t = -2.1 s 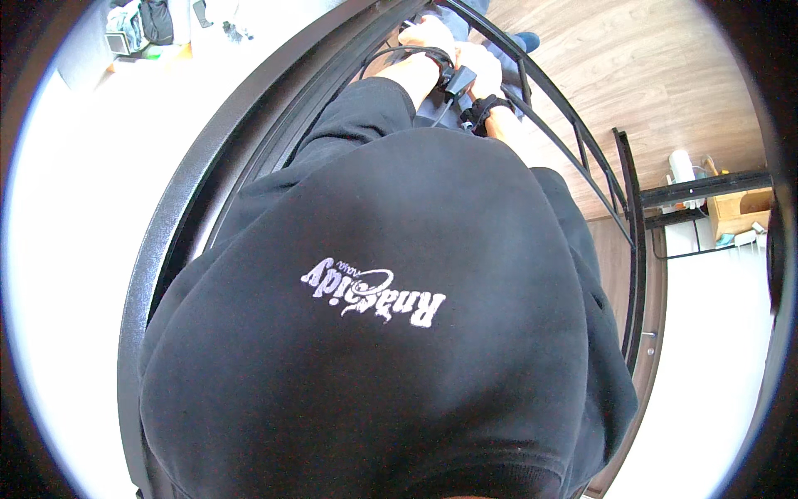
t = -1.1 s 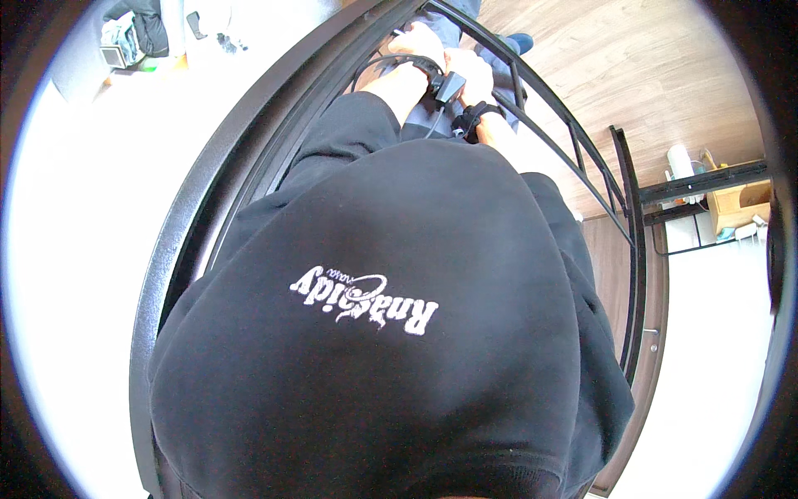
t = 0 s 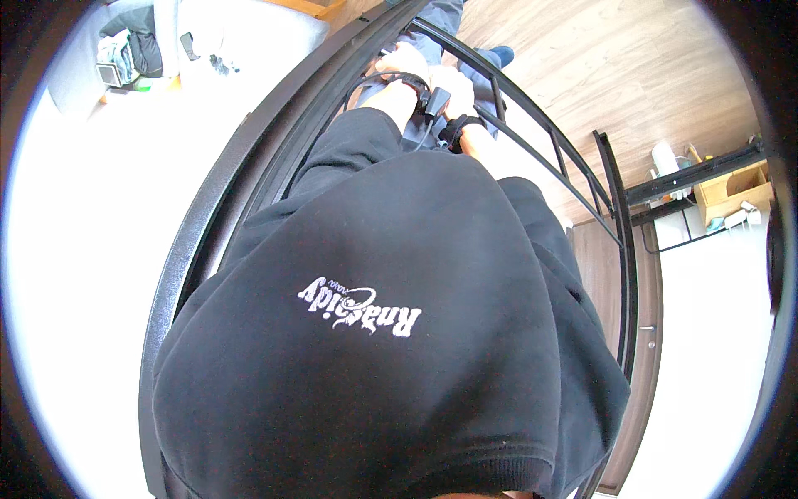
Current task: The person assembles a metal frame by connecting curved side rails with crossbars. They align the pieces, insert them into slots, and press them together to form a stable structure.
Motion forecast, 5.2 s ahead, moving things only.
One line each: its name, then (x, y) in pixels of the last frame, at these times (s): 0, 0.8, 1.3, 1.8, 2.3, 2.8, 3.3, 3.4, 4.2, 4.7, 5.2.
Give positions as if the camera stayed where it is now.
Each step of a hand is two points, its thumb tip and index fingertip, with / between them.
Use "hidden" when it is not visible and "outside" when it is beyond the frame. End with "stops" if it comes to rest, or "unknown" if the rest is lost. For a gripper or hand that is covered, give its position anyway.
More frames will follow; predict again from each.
black metal ladder-like crossbar rail: (500, 106) (500, 104) (498, 104) (497, 107) (498, 101) (497, 86) (498, 95) stops
left hand: (411, 50)/(399, 53) (398, 40)/(402, 53) (355, 60)/(358, 60) (398, 54)/(402, 55) (391, 44)/(395, 48) (401, 27)/(412, 36) (388, 35)/(401, 42) (390, 37)/(402, 44) (399, 50)/(403, 56) (399, 46)/(407, 56) (387, 56)/(401, 63)

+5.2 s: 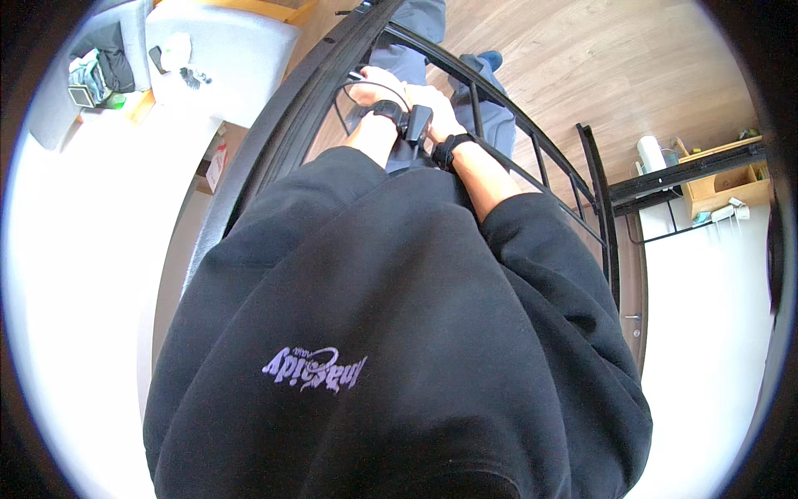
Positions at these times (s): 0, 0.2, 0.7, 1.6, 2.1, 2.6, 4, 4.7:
black metal ladder-like crossbar rail: (476, 112) (476, 113) (473, 113) (474, 111) (475, 110) (471, 108) (519, 132) (519, 132)
left hand: (359, 71)/(375, 75) (358, 67)/(379, 73) (372, 68)/(374, 75) (358, 69)/(376, 80) (364, 68)/(360, 82) (395, 74)/(392, 84) (426, 121)/(405, 100) (473, 258)/(489, 252)
right hand: (401, 104)/(404, 98) (418, 114)/(425, 112) (409, 113)/(415, 106) (422, 110)/(421, 108) (423, 113)/(425, 109) (411, 112)/(416, 112) (547, 203)/(548, 200) (525, 238)/(527, 234)

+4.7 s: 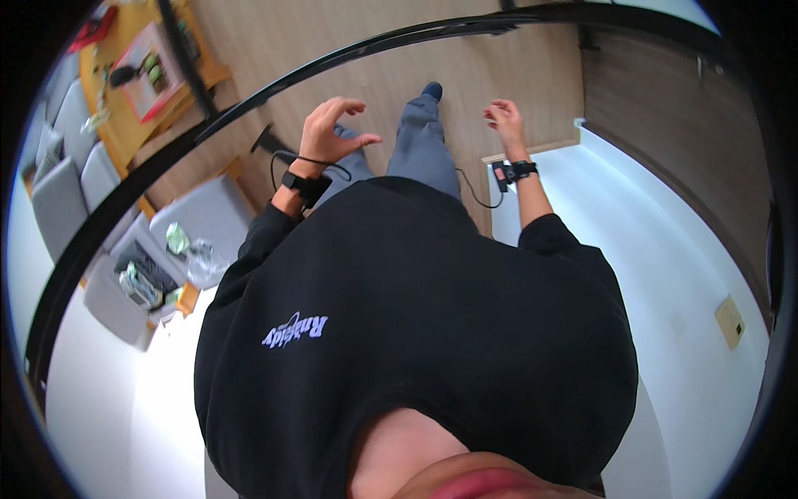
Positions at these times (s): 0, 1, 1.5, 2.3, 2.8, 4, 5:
black metal ladder-like crossbar rail: (387, 41) (441, 38) (444, 37) (440, 41) (431, 43) (422, 42) (414, 46)
left hand: (377, 135)/(363, 105) outside/(434, 0) (462, 51)/(445, 42) (456, 51)/(440, 44) (453, 50)/(439, 44) (455, 40)/(450, 34) (455, 43)/(449, 36)
right hand: (491, 105)/(491, 102) (474, 37)/(476, 44) (474, 38)/(473, 37) (472, 34)/(473, 34) (467, 38)/(470, 42) (465, 38)/(463, 44) (602, 8)/(585, 17)

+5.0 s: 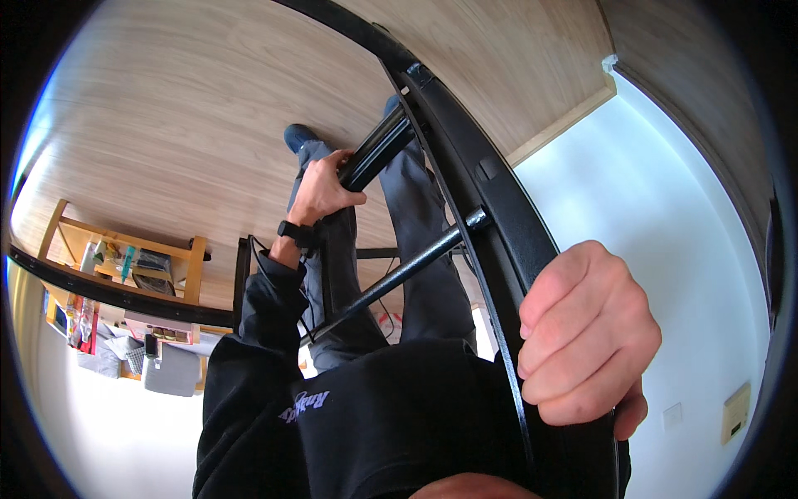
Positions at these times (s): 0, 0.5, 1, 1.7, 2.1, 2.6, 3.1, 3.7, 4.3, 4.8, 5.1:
black metal ladder-like crossbar rail: (318, 268) (315, 267) (339, 269) (337, 267) (323, 271) (318, 276) (323, 277) (345, 301) (336, 314) stops
left hand: (360, 194)/(350, 153) (356, 199)/(345, 159) (365, 196)/(355, 166) (363, 192)/(352, 160) (357, 198)/(345, 159) (374, 182)/(355, 146) (375, 167)/(358, 137) (380, 154)/(361, 131) stops
right hand: (618, 436)/(552, 391) (625, 407)/(551, 376) (613, 407)/(562, 371) (622, 399)/(574, 371) (625, 412)/(540, 381) (584, 398)/(531, 393) (584, 398)/(534, 396) (585, 410)/(535, 401) (547, 385)/(536, 394) (529, 379)/(529, 391) (560, 401)/(540, 399)

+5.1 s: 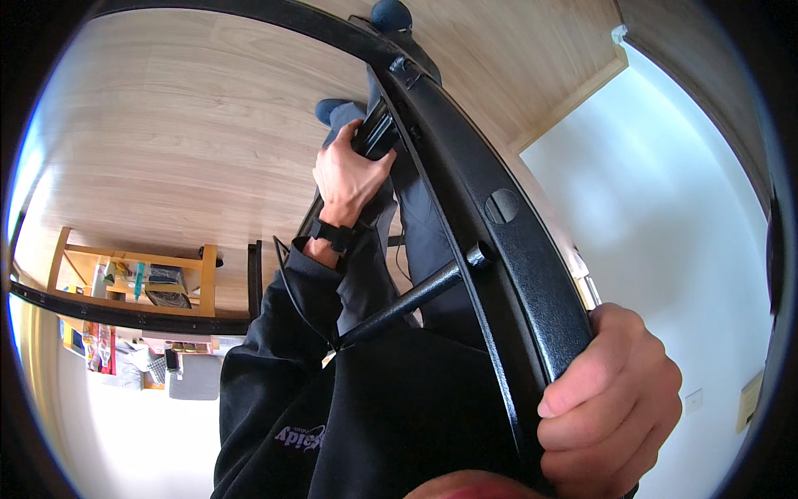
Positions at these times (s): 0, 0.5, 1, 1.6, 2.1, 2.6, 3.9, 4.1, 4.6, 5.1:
black metal ladder-like crossbar rail: (352, 334) (352, 330) (340, 336) (337, 338) (341, 328) (325, 291) (325, 320) (324, 318) (323, 321) (326, 327)
left hand: (389, 149)/(361, 122) (389, 146)/(359, 125) (382, 160)/(359, 133) (377, 152)/(351, 132) (381, 148)/(354, 128) (389, 155)/(365, 127) (386, 168)/(367, 143) (385, 164)/(367, 139) (381, 160)/(362, 132) (389, 156)/(370, 135)
right hand: (588, 488)/(568, 476) (550, 478)/(547, 487) (550, 480)/(545, 491) (548, 489)/(544, 496) (553, 486)/(550, 491) outside/(548, 486) (550, 485)/(560, 488) (548, 490)/(553, 498) outside outside

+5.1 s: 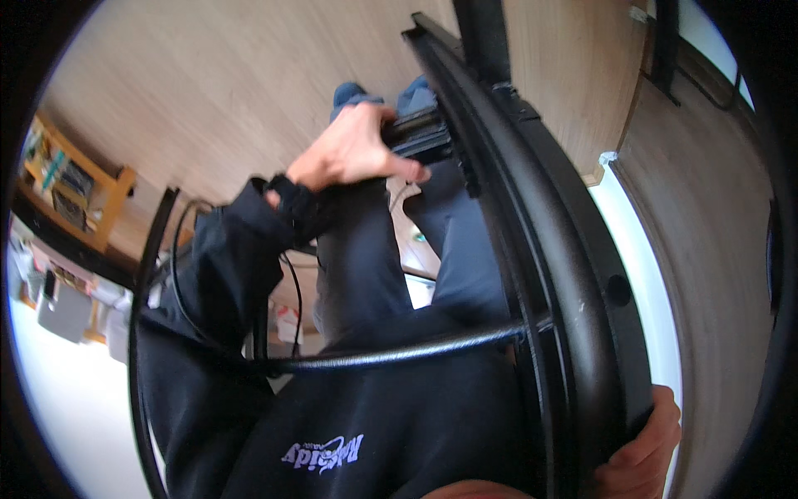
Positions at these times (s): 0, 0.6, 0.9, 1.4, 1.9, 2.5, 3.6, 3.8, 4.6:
black metal ladder-like crossbar rail: (259, 324) (274, 303) (270, 303) (267, 308) (263, 311) (265, 312) (279, 342) (281, 344) (323, 302)
left hand: (418, 170)/(392, 138) (425, 167)/(398, 135) (426, 168)/(394, 129) (424, 169)/(395, 131) (419, 170)/(391, 136) (421, 169)/(395, 131) (410, 156)/(391, 114) (410, 155)/(389, 116) (421, 150)/(394, 127)
right hand: (632, 497)/outside (608, 483)/(591, 492) (577, 498)/outside outside (611, 488)/(611, 490) outside/(590, 498) outside outside (607, 494)/(594, 483)

